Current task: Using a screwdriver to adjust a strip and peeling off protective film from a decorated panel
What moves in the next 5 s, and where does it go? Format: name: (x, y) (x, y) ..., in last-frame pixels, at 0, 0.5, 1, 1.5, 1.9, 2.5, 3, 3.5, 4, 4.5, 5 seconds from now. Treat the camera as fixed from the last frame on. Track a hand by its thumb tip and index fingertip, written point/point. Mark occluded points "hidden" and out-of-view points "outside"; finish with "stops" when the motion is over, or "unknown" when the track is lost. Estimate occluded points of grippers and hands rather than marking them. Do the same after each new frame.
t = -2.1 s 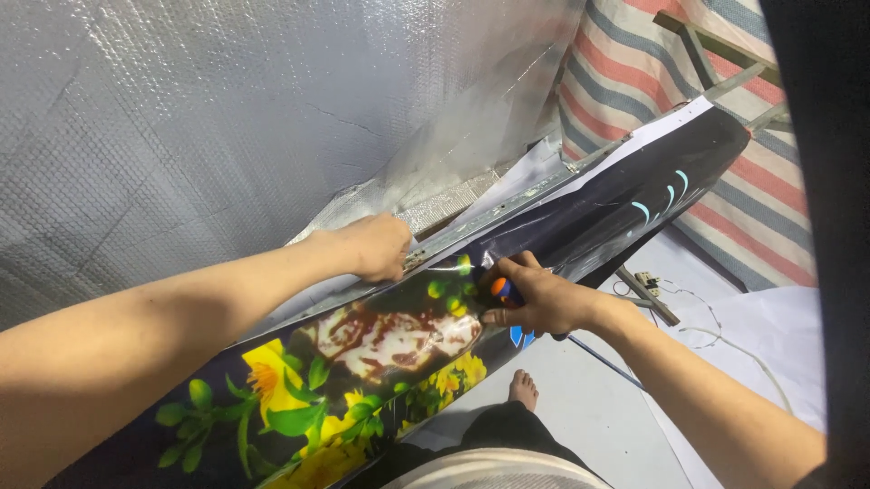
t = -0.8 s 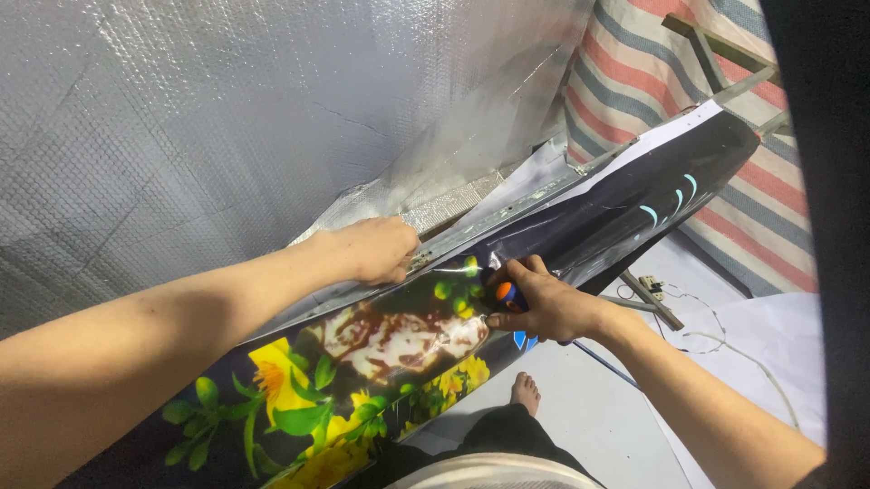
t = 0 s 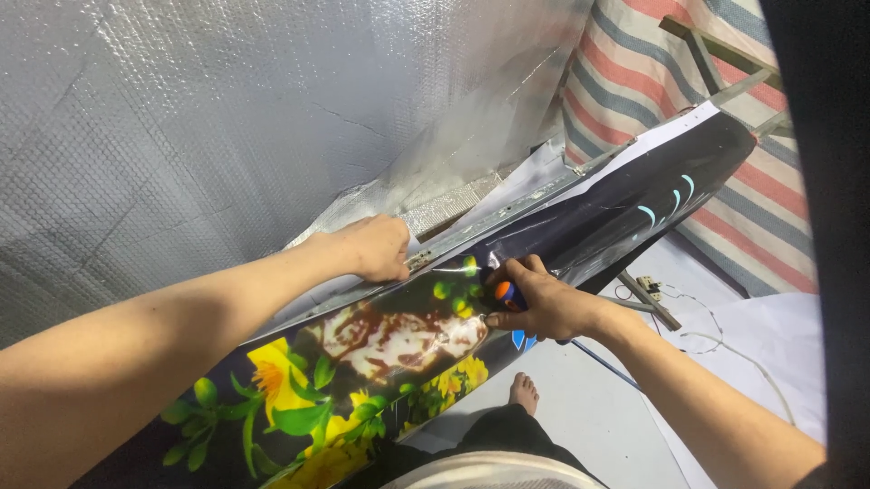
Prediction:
left hand: (402, 277)/(396, 276) (413, 272)/(397, 259) (415, 274)/(395, 257) (417, 274)/(394, 256) (413, 279)/(394, 263) (396, 278)/(393, 270) (401, 268)/(404, 269) (401, 271)/(411, 270) (397, 283)/(412, 264) (406, 292)/(414, 263) (414, 282)/(410, 252)

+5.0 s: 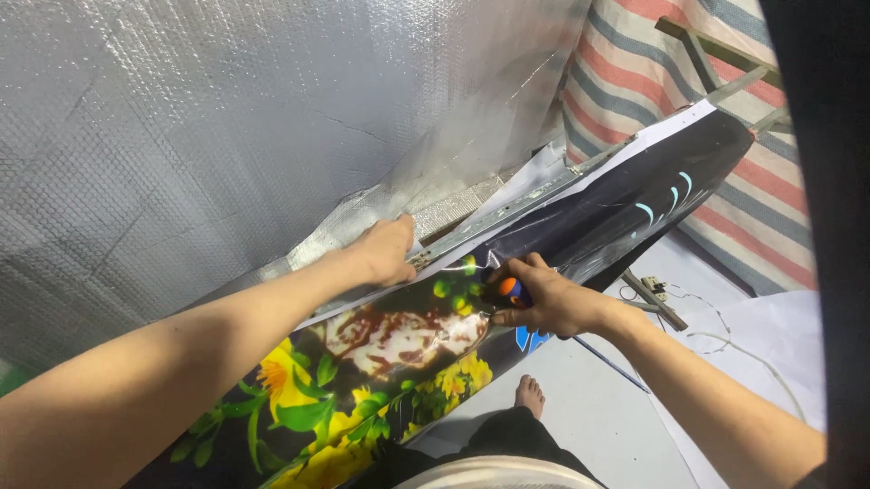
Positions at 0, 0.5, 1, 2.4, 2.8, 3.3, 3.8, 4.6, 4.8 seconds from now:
left hand: (414, 280)/(409, 251) (409, 276)/(411, 256) (394, 271)/(413, 258) (400, 273)/(411, 258) (400, 264)/(429, 252) (404, 283)/(418, 248) (399, 266)/(417, 256) (403, 281)/(417, 254) (401, 281)/(421, 255)

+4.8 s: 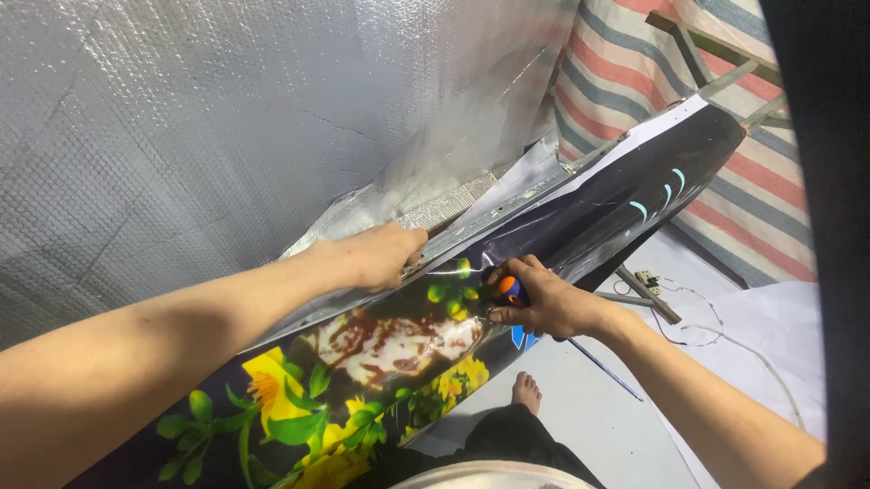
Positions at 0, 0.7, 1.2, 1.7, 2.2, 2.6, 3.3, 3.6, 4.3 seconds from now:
left hand: (394, 287)/(414, 260) (392, 288)/(411, 258) (390, 285)/(421, 255) (392, 288)/(412, 257) (392, 275)/(396, 268) (391, 273)/(391, 268) (392, 276)/(393, 266) (398, 270)/(398, 272) (391, 269)/(392, 262)

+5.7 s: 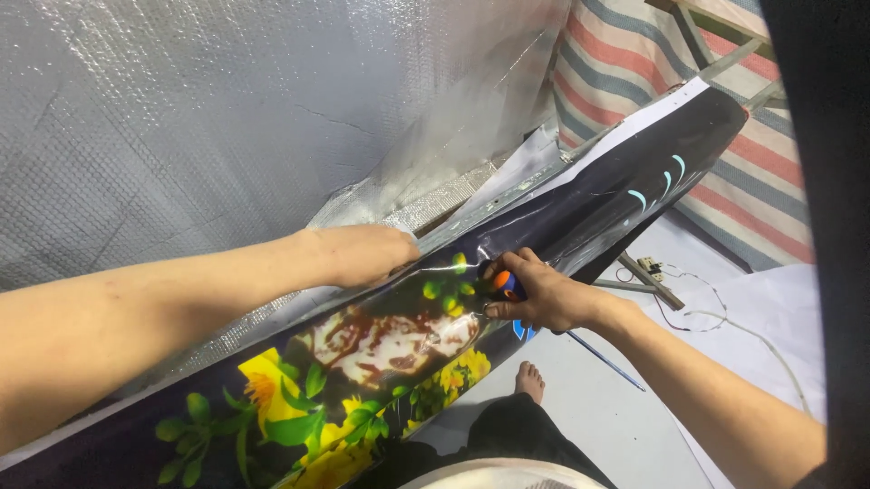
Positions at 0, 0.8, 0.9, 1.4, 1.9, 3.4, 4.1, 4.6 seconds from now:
left hand: (387, 274)/(400, 269) (380, 268)/(376, 271) (380, 272)/(374, 274) (399, 275)/(380, 265) (383, 266)/(400, 269) (394, 263)/(414, 264) (391, 273)/(390, 267) (383, 259)/(383, 266)

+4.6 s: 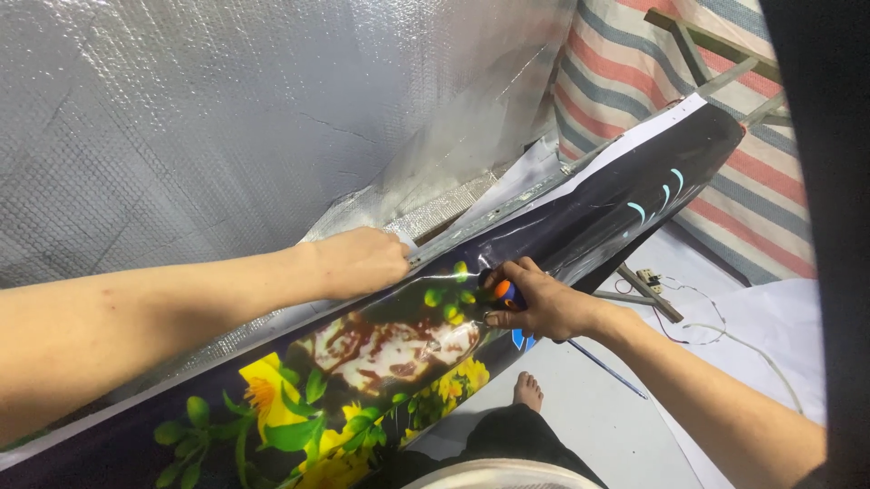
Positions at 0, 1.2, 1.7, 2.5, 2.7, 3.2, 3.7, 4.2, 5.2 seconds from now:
blue and orange screwdriver: (511, 295) (511, 295) (510, 295) (571, 204) (511, 133) (416, 208) (403, 211) (403, 201) (393, 191)
left hand: (386, 267)/(386, 273) (385, 283)/(380, 277) (398, 287)/(381, 270) (396, 321)/(395, 292) (386, 320)/(393, 293) (385, 324)/(389, 288) (388, 318)/(383, 284) (381, 326)/(383, 285) (392, 324)/(385, 289)
right hand: (489, 321)/(494, 287) (491, 321)/(493, 286) (490, 320)/(492, 285) (512, 178)/(511, 159) (493, 39)/(510, 64) (372, 175)/(409, 183) (361, 174)/(393, 185) (364, 157)/(391, 178) (361, 143)/(381, 169)

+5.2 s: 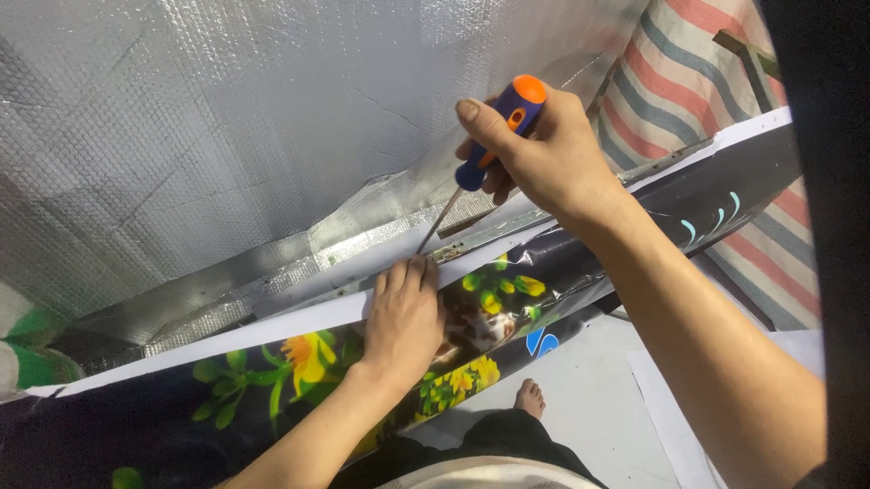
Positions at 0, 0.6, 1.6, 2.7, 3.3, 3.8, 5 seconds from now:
blue and orange screwdriver: (480, 160) (489, 165) (477, 165) (498, 158) (504, 161) (515, 189) (503, 184)
right hand: (462, 106)/(470, 138) (465, 108)/(483, 148) (449, 131)/(464, 140) (474, 114)/(489, 126) (520, 85)/(533, 106) (526, 120)/(538, 140) (509, 110)/(529, 134)

